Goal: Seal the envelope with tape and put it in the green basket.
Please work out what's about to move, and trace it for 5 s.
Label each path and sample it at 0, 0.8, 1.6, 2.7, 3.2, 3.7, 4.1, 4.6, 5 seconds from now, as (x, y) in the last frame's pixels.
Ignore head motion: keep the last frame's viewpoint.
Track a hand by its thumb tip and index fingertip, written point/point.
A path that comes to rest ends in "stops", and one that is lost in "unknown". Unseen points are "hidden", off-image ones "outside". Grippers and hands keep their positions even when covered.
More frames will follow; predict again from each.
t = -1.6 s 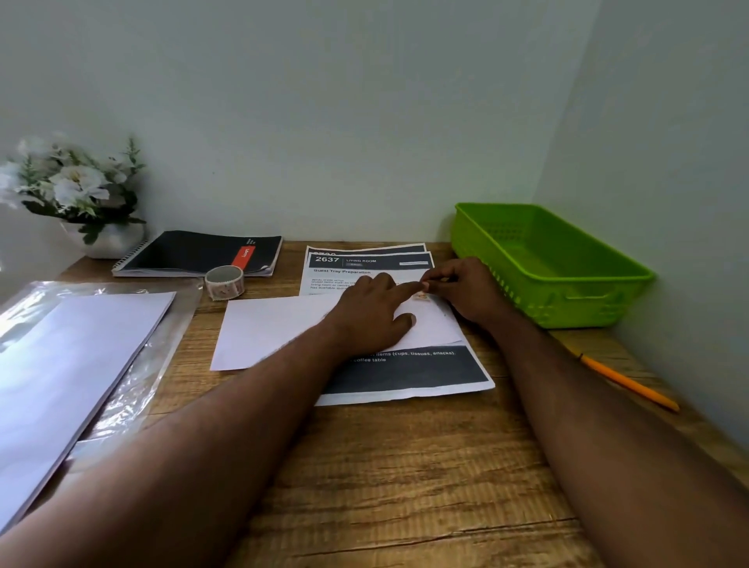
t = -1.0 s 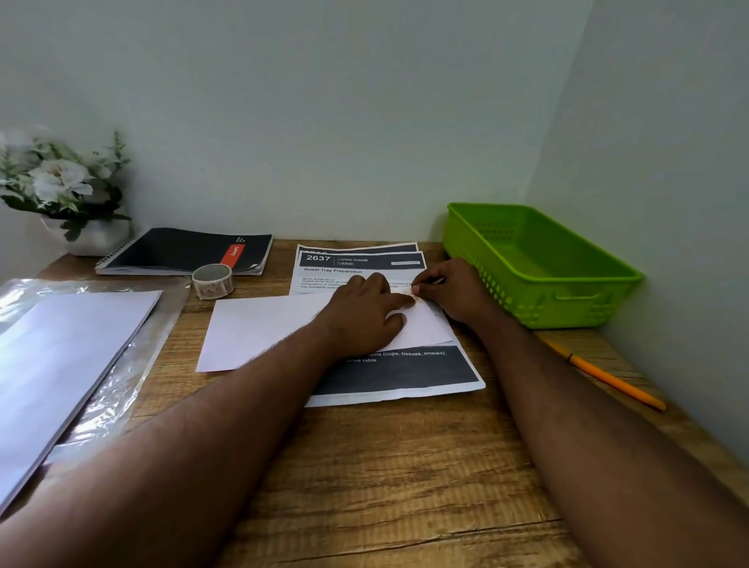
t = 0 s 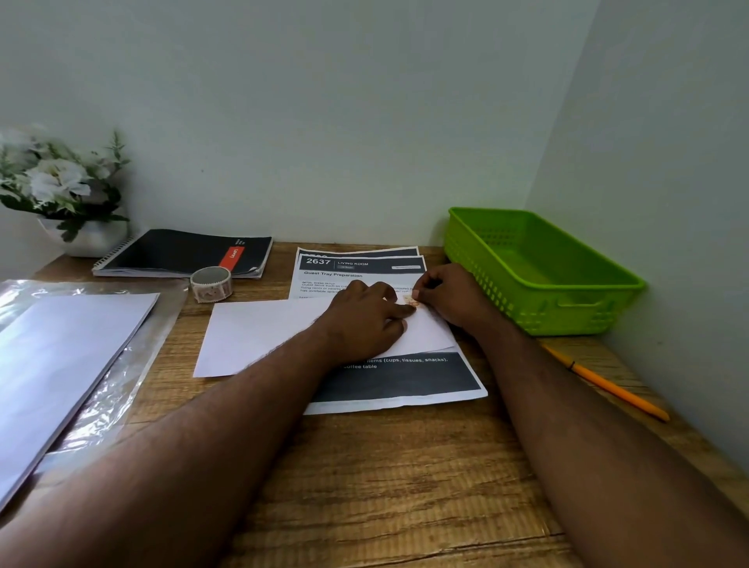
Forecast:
left hand: (404, 315)/(416, 300) (405, 318)/(400, 266) (405, 316)/(413, 292) (403, 316)/(409, 281) (405, 316)/(413, 294) (406, 318)/(412, 297) (409, 321)/(408, 302) stops
right hand: (415, 293)/(413, 296) (422, 283)/(417, 290) (417, 286)/(414, 289) (416, 285)/(412, 291) (415, 288)/(412, 291) (410, 287)/(409, 287) (403, 290)/(417, 290) (410, 277)/(423, 280) (420, 296)/(415, 289)

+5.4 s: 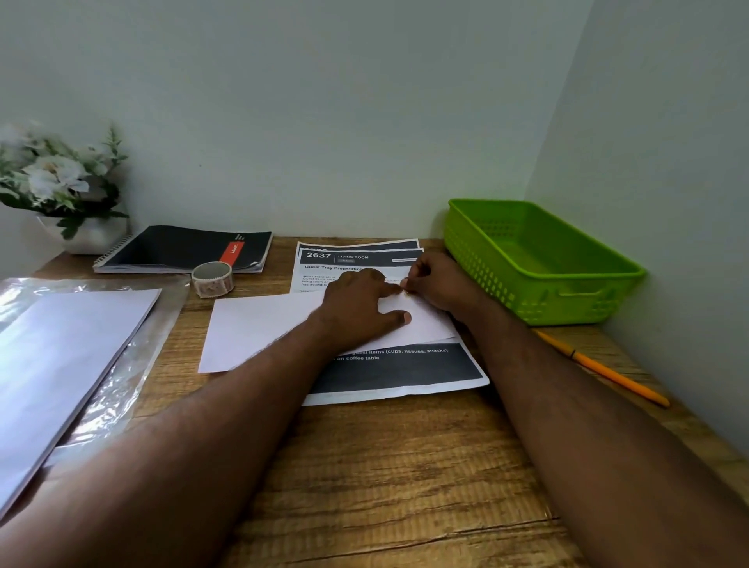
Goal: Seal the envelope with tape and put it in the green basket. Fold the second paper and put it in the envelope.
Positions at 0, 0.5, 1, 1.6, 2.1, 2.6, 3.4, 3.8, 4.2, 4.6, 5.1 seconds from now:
white envelope with stamp: (324, 321) (326, 303) (440, 137) (526, 167) (526, 232) (517, 232) stops
small piece of printed tape: (406, 288) (412, 248) outside (490, 80) (488, 191) (482, 192) (472, 195) stops
printed sheet numbered 2637: (378, 313) (378, 313) (378, 313) (378, 313) (378, 313) (378, 313) (363, 317) (365, 336) (376, 294) (381, 321) (375, 327)
left hand: (409, 310)/(402, 279) (384, 264)/(370, 239) (451, 41)/(431, 61) (495, 138)/(506, 129) unknown
right hand: (400, 281)/(412, 283) (411, 261)/(420, 232) (556, 143)/(577, 117) (557, 221)/(577, 185) (568, 241)/(566, 223) (582, 225)/(566, 230) (366, 308)/(365, 296) (365, 309)/(361, 281) (411, 257)/(396, 213) (396, 288)/(385, 289) (382, 283)/(378, 277)

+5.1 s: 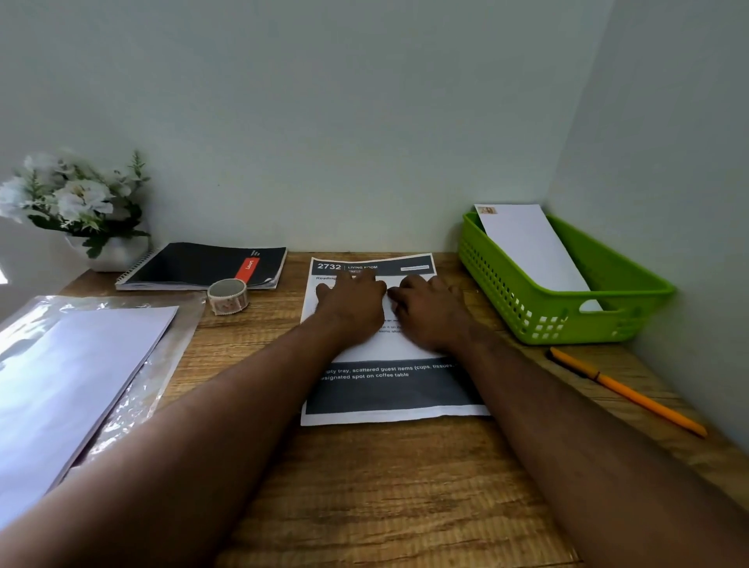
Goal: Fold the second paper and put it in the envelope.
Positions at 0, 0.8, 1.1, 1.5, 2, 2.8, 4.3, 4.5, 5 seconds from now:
printed sheet numbered 2637: (389, 345) (394, 336) (389, 335) (389, 319) (390, 323) (399, 320) (383, 295) (389, 275) (383, 308)
left hand: (369, 300)/(379, 293) (364, 288)/(358, 283) (366, 278)/(366, 268) (359, 269)/(361, 276) (370, 298)/(380, 294) (370, 301)/(369, 287) (360, 261)/(370, 256) (362, 261)/(361, 271) (368, 296)/(368, 285)
right hand: (396, 300)/(391, 293) (415, 293)/(411, 272) (407, 296)/(404, 263) (412, 278)/(405, 273) (403, 304)/(396, 308) (445, 305)/(444, 296) (403, 281)/(399, 253) (410, 277)/(399, 275) (392, 304)/(382, 297)

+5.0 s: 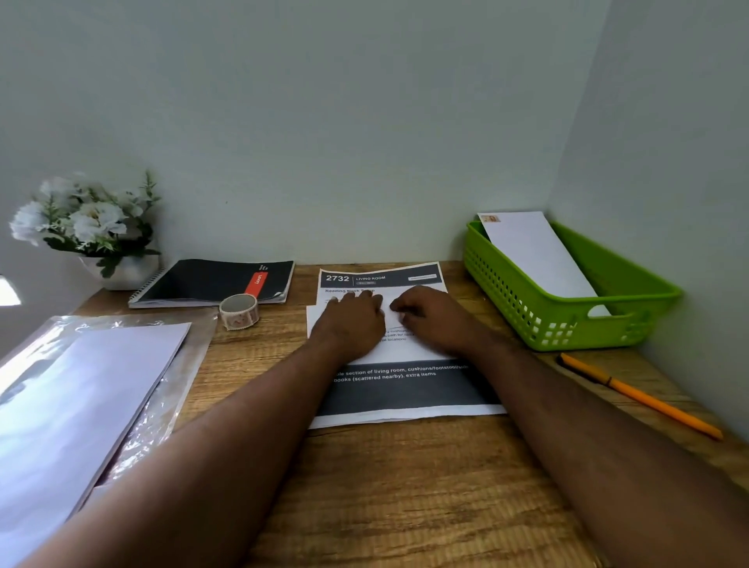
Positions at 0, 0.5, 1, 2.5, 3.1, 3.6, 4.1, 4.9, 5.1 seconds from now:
printed sheet numbered 2637: (392, 319) (388, 319) (389, 319) (414, 309) stops
plain white envelope: (78, 399) (78, 399) (78, 399) (101, 430) (290, 232) (266, 260) (255, 239) (255, 285) (251, 287)
left hand: (377, 307)/(376, 296) (377, 308)/(377, 298) (381, 309)/(382, 290) (153, 357)/(108, 366) (214, 191)/(223, 220) (257, 268)/(238, 254) (271, 244)/(305, 248) (228, 237)/(281, 252) (161, 238)/(220, 228)
right hand: (401, 314)/(390, 307) (404, 310)/(394, 301) (394, 306)/(392, 293) (259, 380)/(250, 346) (337, 268)/(374, 222) (332, 307)/(338, 262) (343, 303)/(331, 300) (309, 328)/(324, 278) (298, 333)/(309, 282)

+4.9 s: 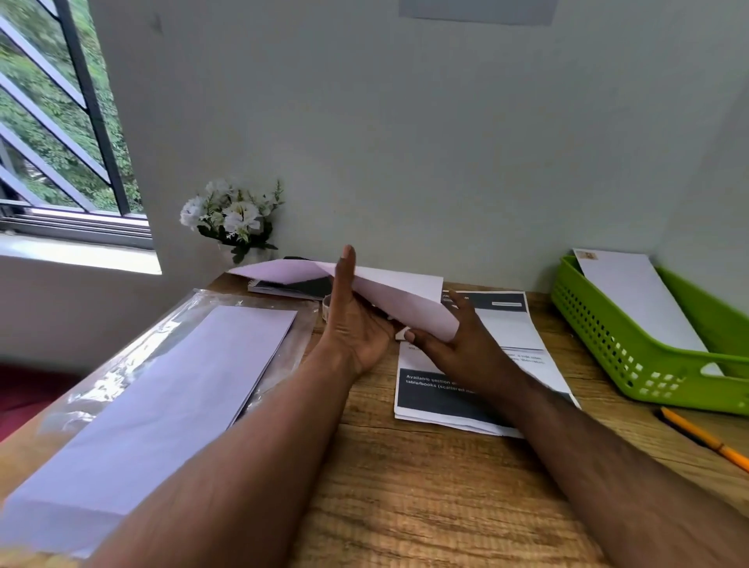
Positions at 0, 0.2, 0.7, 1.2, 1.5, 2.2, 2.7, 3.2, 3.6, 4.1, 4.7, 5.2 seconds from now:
printed sheet numbered 2637: (497, 328) (497, 328) (497, 328) (463, 317) (490, 268) (476, 333) (447, 341) (434, 322) hidden hidden hidden hidden
plain white envelope: (357, 287) (353, 288) (344, 281) (349, 286) (343, 284) (329, 278) (338, 279) (334, 282) (377, 286) (428, 297) (449, 327) (446, 324)
left hand: (357, 244)/(384, 262) (301, 237)/(340, 234) (321, 250)/(357, 251) (320, 254)/(358, 254) (319, 254)/(353, 254) (310, 251)/(339, 249) (336, 254)/(362, 255) (333, 252)/(355, 254) (365, 252)/(398, 272) (419, 284)/(398, 273) (442, 343)/(445, 339) (444, 370)/(450, 367)
right hand: (406, 333)/(422, 290) (399, 335)/(409, 291) (449, 292)/(446, 280) (476, 310)/(473, 310) (515, 258)/(509, 250) (482, 324)/(474, 321) (465, 282)/(461, 281) (458, 345)/(441, 297) (421, 317)/(430, 270) (449, 342)/(435, 312) (455, 378)/(432, 351) (448, 385)/(455, 378)

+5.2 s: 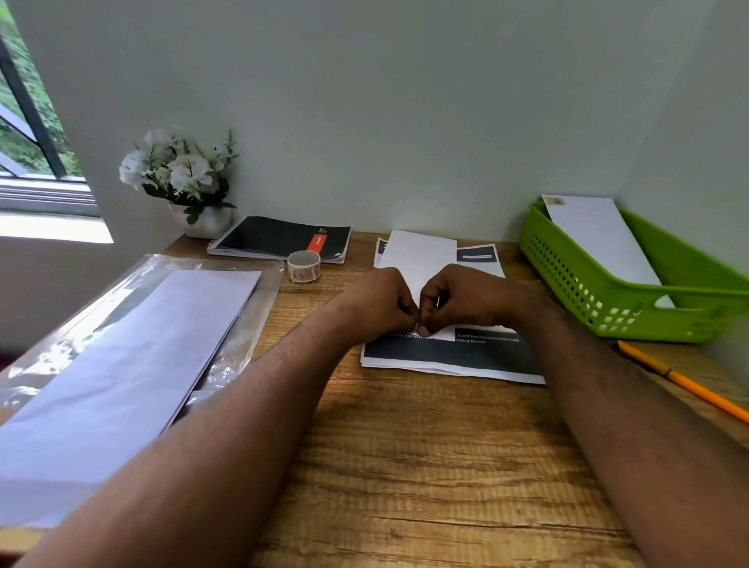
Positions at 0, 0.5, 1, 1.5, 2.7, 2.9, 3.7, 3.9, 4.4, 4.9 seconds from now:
plain white envelope: (415, 275) (415, 281) (417, 277) (417, 281) (424, 244) (429, 291) (400, 304) (400, 304) (403, 304) (397, 307)
left hand: (413, 320)/(420, 317) (375, 320)/(370, 314) (404, 319)/(409, 317) (373, 315)/(373, 307) (333, 218)/(344, 223) (351, 266)/(348, 249) (414, 292)/(401, 270) (410, 292)/(400, 270) (406, 288)/(405, 257) (469, 301)/(459, 271)
right hand: (417, 335)/(424, 327) (446, 340)/(458, 330) (416, 333)/(411, 328) (453, 336)/(448, 328) (503, 219)/(539, 195) (484, 275)/(500, 252) (406, 292)/(401, 273) (405, 294)/(403, 273) (466, 275)/(460, 262) (468, 296)/(458, 269)

